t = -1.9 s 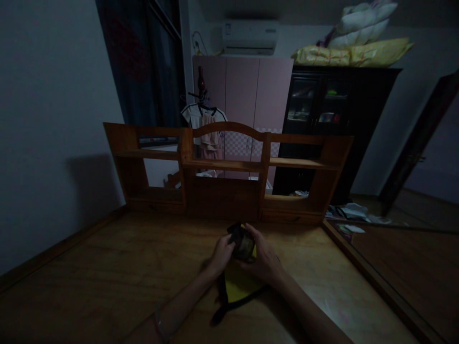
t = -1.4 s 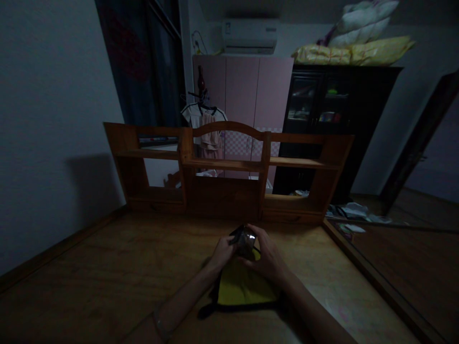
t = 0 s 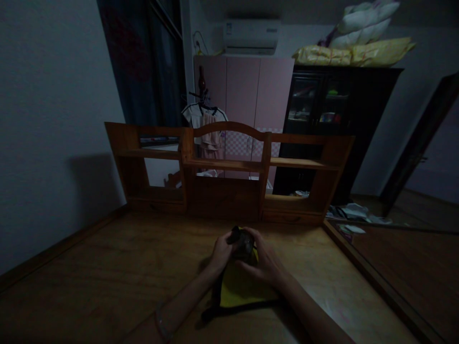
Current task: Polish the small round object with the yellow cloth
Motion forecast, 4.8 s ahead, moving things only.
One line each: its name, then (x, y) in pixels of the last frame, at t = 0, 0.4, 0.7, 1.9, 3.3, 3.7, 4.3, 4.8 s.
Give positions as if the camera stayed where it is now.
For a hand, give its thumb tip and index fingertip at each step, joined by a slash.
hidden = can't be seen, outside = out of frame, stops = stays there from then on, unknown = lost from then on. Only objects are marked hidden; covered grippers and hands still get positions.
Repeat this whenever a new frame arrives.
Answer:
yellow cloth with dark trim: (241, 282) (236, 277) (236, 274) (237, 276) (237, 281) (237, 281) (240, 276) (234, 276)
left hand: (244, 241)/(243, 234) (239, 242)/(240, 232) (241, 237)/(242, 230) (240, 241)/(242, 233) (241, 241)/(239, 249) (240, 240)/(243, 239) (237, 245)/(240, 231) (235, 243)/(238, 233)

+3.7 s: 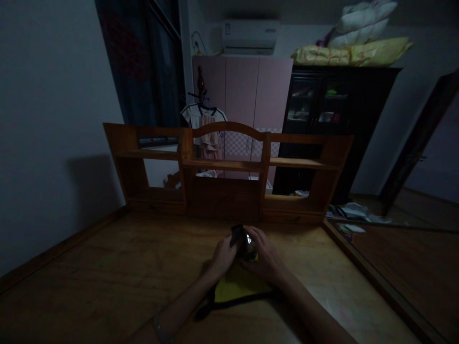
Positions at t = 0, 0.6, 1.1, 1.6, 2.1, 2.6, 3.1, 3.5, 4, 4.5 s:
left hand: (240, 240)/(243, 239) (237, 246)/(239, 232) (235, 243)/(237, 233) (239, 245)/(249, 224) (236, 241)/(244, 229) (240, 236)/(241, 228) (239, 239)/(242, 232) (236, 237)/(238, 228) (239, 240)/(240, 235) (234, 242)/(241, 231)

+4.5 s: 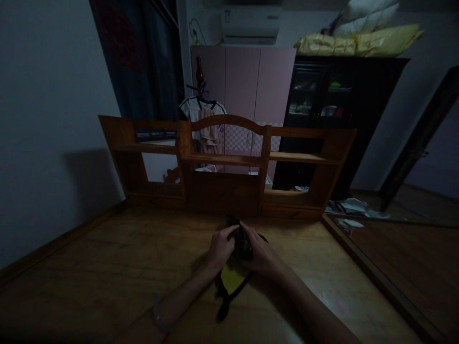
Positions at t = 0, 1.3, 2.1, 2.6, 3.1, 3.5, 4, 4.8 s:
yellow cloth with dark trim: (234, 272) (246, 273) (245, 278) (245, 276) (248, 278) (244, 276) (242, 278) (239, 274)
left hand: (233, 236)/(240, 225) (242, 231)/(243, 229) (235, 237)/(241, 227) (242, 243)/(246, 231) (239, 235)/(242, 235) (239, 242)/(243, 226) (237, 233)/(242, 232) (240, 242)/(245, 225)
right hand: (242, 258)/(243, 223) (249, 246)/(247, 222) (244, 253)/(240, 226) (246, 252)/(238, 228) (243, 252)/(241, 224) (243, 253)/(238, 228) (239, 254)/(241, 225) (244, 250)/(244, 224)

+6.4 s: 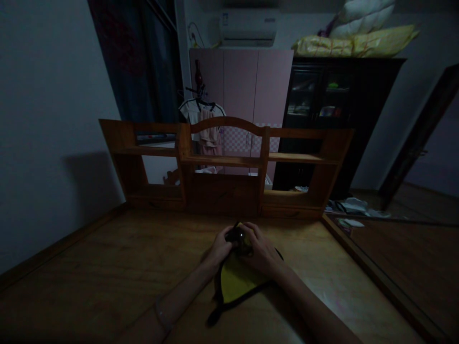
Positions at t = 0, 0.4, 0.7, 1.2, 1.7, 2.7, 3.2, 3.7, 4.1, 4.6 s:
left hand: (238, 244)/(240, 227) (237, 238)/(239, 232) (239, 233)/(240, 229) (241, 241)/(243, 224) (241, 238)/(240, 230) (244, 243)/(247, 234) (238, 235)/(240, 234) (242, 243)/(246, 227) (242, 243)/(245, 238) (239, 235)/(240, 235)

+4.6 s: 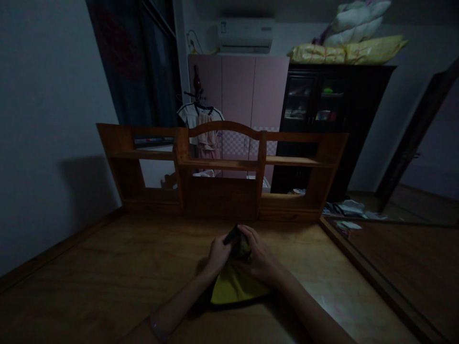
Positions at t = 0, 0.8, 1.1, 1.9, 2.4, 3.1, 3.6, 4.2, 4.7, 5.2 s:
left hand: (237, 239)/(238, 239) (238, 243)/(241, 231) (239, 242)/(242, 236) (237, 242)/(238, 236) (238, 245)/(243, 237) (234, 237)/(235, 235) (238, 242)/(241, 234) (236, 248)/(240, 239) (236, 238)/(237, 239) (238, 245)/(242, 236)
right hand: (240, 261)/(240, 227) (246, 252)/(245, 225) (246, 251)/(245, 225) (239, 260)/(238, 229) (241, 257)/(240, 227) (239, 260)/(239, 227) (243, 255)/(240, 228) (239, 262)/(237, 231) (238, 262)/(237, 230) (245, 254)/(238, 230)

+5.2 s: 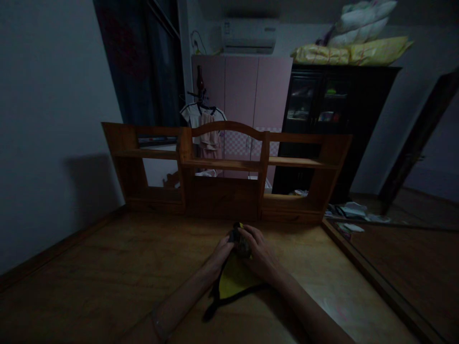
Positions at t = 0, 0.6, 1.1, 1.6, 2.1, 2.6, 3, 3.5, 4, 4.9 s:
right hand: (247, 254)/(240, 230) (241, 265)/(241, 229) (243, 258)/(242, 227) (245, 259)/(234, 235) (241, 264)/(242, 228) (245, 256)/(242, 229) (241, 260)/(237, 233) (240, 265)/(242, 229) (245, 257)/(243, 227) (239, 265)/(239, 229)

